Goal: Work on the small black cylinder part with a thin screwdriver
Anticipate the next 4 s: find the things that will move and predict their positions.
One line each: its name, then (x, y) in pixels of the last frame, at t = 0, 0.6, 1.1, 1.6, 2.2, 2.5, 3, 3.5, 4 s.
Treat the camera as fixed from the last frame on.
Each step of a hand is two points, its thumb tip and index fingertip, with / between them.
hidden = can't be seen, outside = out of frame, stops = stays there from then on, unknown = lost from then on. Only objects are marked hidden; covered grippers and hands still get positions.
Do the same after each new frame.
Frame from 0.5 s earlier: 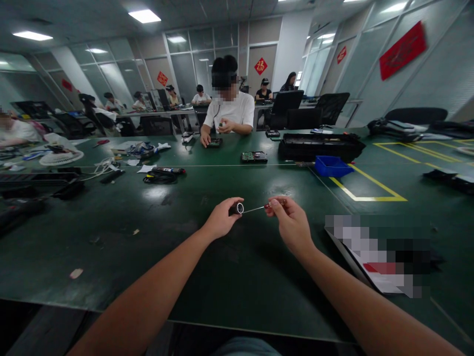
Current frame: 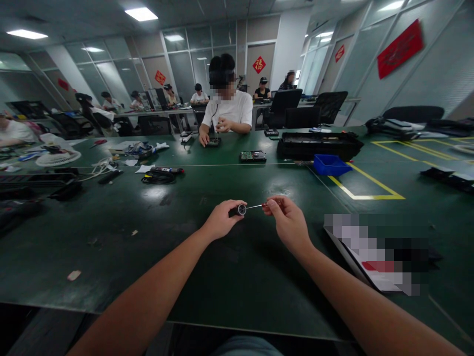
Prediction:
small black cylinder part: (238, 211) (239, 211) (240, 210) (239, 212) (241, 215) (241, 216) (228, 198) (242, 213) (243, 211)
left hand: (243, 216)/(248, 205) (244, 218)/(249, 206) (245, 217)/(249, 205) (242, 217)/(249, 206) (244, 221)/(251, 206) (244, 222)/(251, 207) (235, 199)/(234, 192) (249, 214)/(253, 214) (251, 212)/(251, 215)
right hand: (268, 199)/(266, 201) (268, 205)/(262, 206) (272, 203)/(266, 202) (278, 195)/(273, 202) (274, 199)/(268, 202) (270, 201)/(266, 204) (276, 198)/(271, 201) stops

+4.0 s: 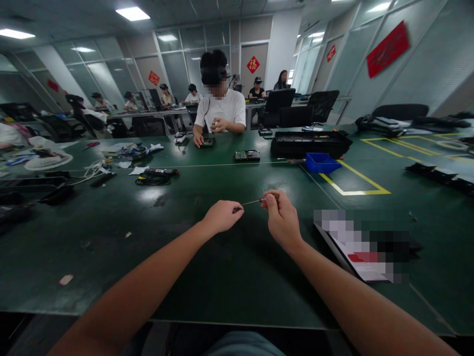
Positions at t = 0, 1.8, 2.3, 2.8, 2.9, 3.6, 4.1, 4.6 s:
small black cylinder part: (236, 210) hidden hidden hidden (91, 201) (233, 207) stops
thin red-handled screwdriver: (260, 200) (254, 203) (254, 204) (254, 204) (255, 203) (255, 204) (251, 213) (254, 203)
right hand: (268, 194)/(263, 195) (264, 197)/(259, 198) (264, 197)/(259, 199) (265, 196)/(259, 198) (265, 196)/(259, 198) (261, 198)/(256, 200) (255, 200)/(255, 208) (262, 197)/(259, 198)

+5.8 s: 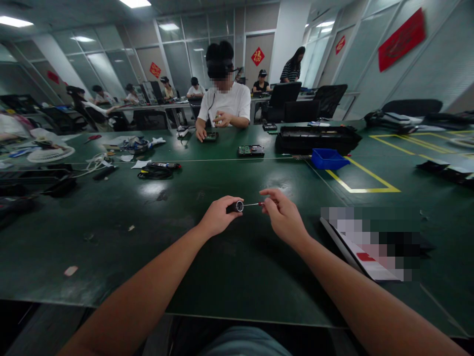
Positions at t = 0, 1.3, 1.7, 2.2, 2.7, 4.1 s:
right hand: (266, 198)/(258, 194) (275, 188)/(271, 195) (272, 190)/(267, 194) (263, 192)/(268, 205) (263, 196)/(259, 203) (271, 191)/(266, 197)

